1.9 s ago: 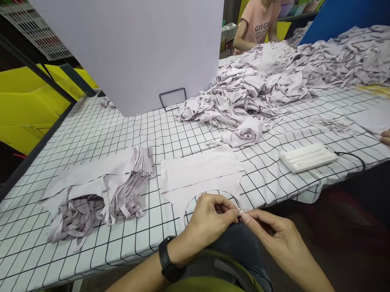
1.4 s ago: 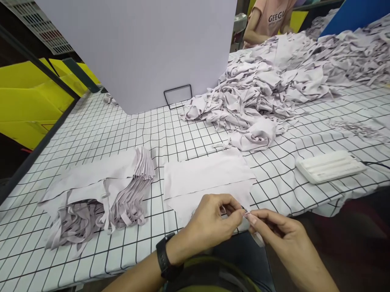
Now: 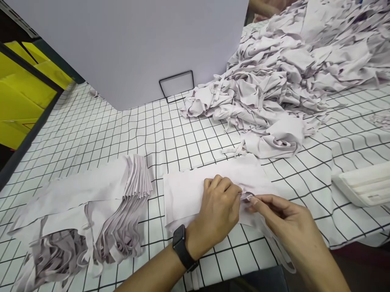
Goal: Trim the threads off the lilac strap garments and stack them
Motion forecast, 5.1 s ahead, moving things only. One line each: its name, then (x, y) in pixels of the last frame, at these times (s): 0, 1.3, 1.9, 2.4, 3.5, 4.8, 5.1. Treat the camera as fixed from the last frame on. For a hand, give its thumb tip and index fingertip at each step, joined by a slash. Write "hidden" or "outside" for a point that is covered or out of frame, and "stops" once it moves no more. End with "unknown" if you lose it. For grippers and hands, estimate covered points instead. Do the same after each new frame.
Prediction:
lilac strap garment: (214, 188) (217, 190) (216, 191) (217, 191) (217, 221) (214, 223) (214, 217)
left hand: (236, 193)/(241, 197) (240, 197)/(237, 207) (237, 197)/(236, 209) (238, 198)/(238, 208) (203, 253)/(204, 238) outside outside
right hand: (249, 197)/(248, 203) (243, 199)/(258, 221) (241, 204)/(258, 221) (247, 193)/(254, 211) outside outside/(230, 273) outside/(224, 272)

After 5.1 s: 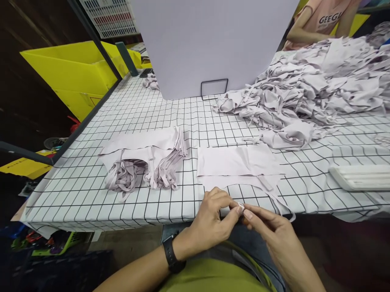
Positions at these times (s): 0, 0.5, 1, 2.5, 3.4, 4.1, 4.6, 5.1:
left hand: (239, 207)/(240, 218) (228, 192)/(231, 195) (219, 173)/(222, 174) (225, 169)/(227, 172) (229, 173)/(226, 180) (225, 172)/(222, 181) (226, 172)/(224, 180) (223, 173)/(221, 182)
right hand: (243, 211)/(237, 206) (243, 195)/(242, 200) (240, 179)/(242, 189) (227, 169)/(229, 172) (225, 173)/(239, 183) (225, 171)/(230, 179) stops

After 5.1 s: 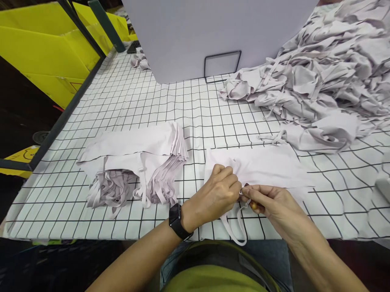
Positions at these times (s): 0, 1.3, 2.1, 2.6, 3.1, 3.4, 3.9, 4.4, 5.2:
lilac strap garment: (256, 171) (257, 173) (254, 174) (258, 173) (280, 167) (330, 131) hidden hidden (145, 149)
left hand: (235, 185)/(232, 197) (235, 188)/(235, 196) (207, 158)/(215, 155) (209, 153)/(213, 152) (202, 145)/(205, 139) (191, 89)/(200, 73) unknown
right hand: (237, 191)/(243, 198) (241, 183)/(243, 186) (287, 150)/(293, 154) (316, 152)/(318, 152) outside outside unknown

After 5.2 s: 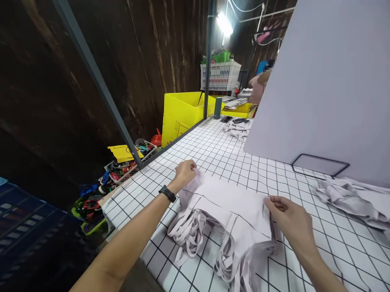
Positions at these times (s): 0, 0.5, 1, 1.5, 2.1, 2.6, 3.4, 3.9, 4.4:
left hand: (190, 173)/(196, 169) (234, 213)/(238, 192) (248, 225)/(250, 199) unknown
right hand: (266, 198)/(267, 204) (310, 236)/(299, 235) outside unknown

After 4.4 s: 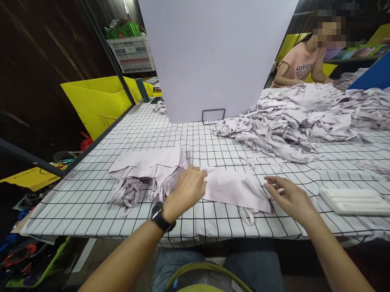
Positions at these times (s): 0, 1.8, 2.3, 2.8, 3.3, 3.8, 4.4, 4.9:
lilac strap garment: (235, 189) (289, 192) hidden outside (239, 189) (235, 185) (235, 189) (238, 194)
left hand: (202, 182)/(203, 182) (209, 105)/(189, 112) unknown
right hand: (264, 185)/(263, 183) (361, 177)/(351, 164) unknown

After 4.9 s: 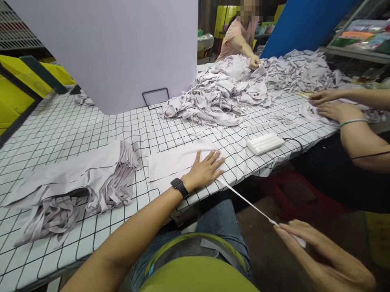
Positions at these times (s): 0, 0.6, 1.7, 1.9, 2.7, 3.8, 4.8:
lilac strap garment: (182, 168) (182, 164) (186, 162) (187, 162) (186, 159) (188, 160) (184, 165)
left hand: (224, 172)/(225, 160) (224, 169)/(228, 157) (199, 166)/(201, 165) (199, 162)/(200, 166) (199, 160)/(199, 167) (193, 166)/(196, 160) (177, 188)/(173, 186)
right hand: (283, 235)/(282, 229) (265, 198)/(255, 194) (210, 170)/(211, 178) (210, 167)/(212, 175) (198, 158)/(203, 168) (224, 189)/(228, 188) (210, 245)/(211, 246)

